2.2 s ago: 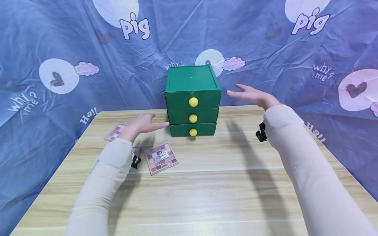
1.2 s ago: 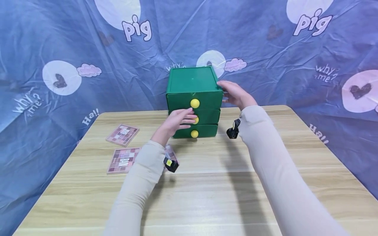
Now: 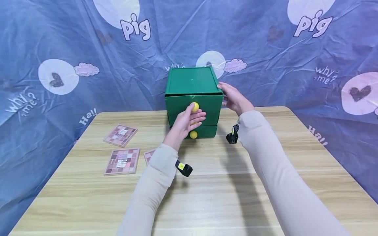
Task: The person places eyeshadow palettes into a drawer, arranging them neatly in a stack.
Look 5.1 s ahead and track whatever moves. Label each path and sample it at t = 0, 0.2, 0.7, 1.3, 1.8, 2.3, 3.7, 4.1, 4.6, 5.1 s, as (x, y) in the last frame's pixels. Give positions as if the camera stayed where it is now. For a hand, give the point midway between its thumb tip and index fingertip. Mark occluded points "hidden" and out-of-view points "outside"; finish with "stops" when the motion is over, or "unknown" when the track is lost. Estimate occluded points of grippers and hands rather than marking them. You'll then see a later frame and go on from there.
green drawer with yellow knob: (194, 102) (194, 105) (195, 112) (195, 121) (198, 128) (197, 131) stops
pink eyeshadow palette: (149, 155) (149, 155) (149, 155) (149, 155) (149, 155) (149, 155) (149, 155) (149, 155) (164, 158) (163, 159)
left hand: (202, 106) (202, 109) (203, 118) (204, 128) (208, 137) (207, 140) (165, 153) (157, 158) (157, 162) (157, 164)

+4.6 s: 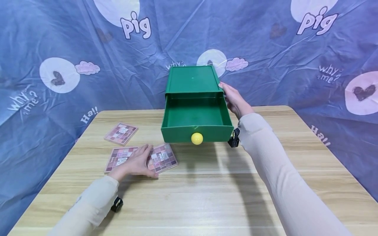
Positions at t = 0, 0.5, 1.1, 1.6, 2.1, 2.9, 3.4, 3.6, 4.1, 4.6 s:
pink eyeshadow palette: (162, 159) (161, 159) (159, 159) (152, 156) (137, 142) (123, 108) (135, 96) (145, 94) (170, 93) (188, 98)
left hand: (157, 161) (157, 163) (154, 162) (148, 160) (131, 147) (115, 114) (126, 99) (135, 97) (161, 95) (180, 100)

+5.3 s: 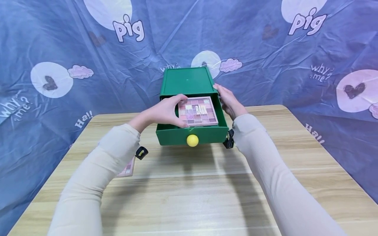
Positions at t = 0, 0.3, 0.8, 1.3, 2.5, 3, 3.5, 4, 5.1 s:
pink eyeshadow palette: (198, 111) (200, 114) (202, 118) stops
left hand: (191, 111) (195, 113) (199, 117) (200, 118) (197, 112) (189, 103) (159, 105) (141, 121) (120, 159)

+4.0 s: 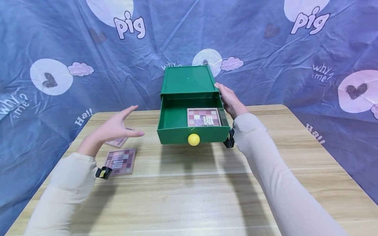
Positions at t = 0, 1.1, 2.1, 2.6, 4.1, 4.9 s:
pink eyeshadow palette: (120, 162) (120, 162) (122, 161) (123, 158) (126, 123) (134, 99)
left hand: (142, 119) (120, 157) (117, 164) (118, 163) (112, 130) (119, 109)

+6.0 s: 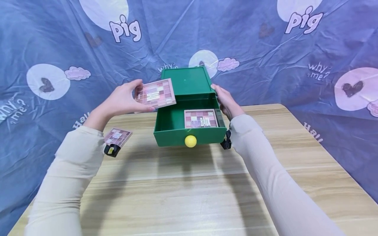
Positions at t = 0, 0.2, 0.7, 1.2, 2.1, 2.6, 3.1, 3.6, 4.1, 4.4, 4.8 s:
pink eyeshadow palette: (155, 95) (163, 95) (182, 100) (193, 108) (198, 114) (201, 117) stops
left hand: (151, 95) (159, 95) (179, 103) (190, 111) (197, 112) (200, 114) (200, 118) (199, 118) (195, 110) (180, 100) (151, 94)

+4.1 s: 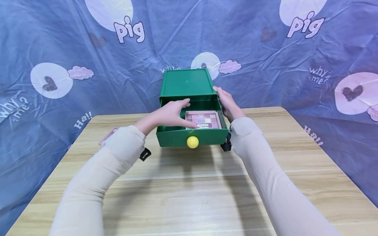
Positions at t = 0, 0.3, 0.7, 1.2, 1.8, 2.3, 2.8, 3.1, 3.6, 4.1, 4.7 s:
pink eyeshadow palette: (109, 136) (109, 136) (109, 136) (109, 136) (109, 136) (109, 136) (123, 138) (123, 139) (119, 143) (116, 141) (113, 128)
left hand: (197, 111) (183, 101) (154, 95) (126, 105) (114, 125) (114, 140) (115, 146) (114, 146) (112, 147) (108, 145) (101, 130)

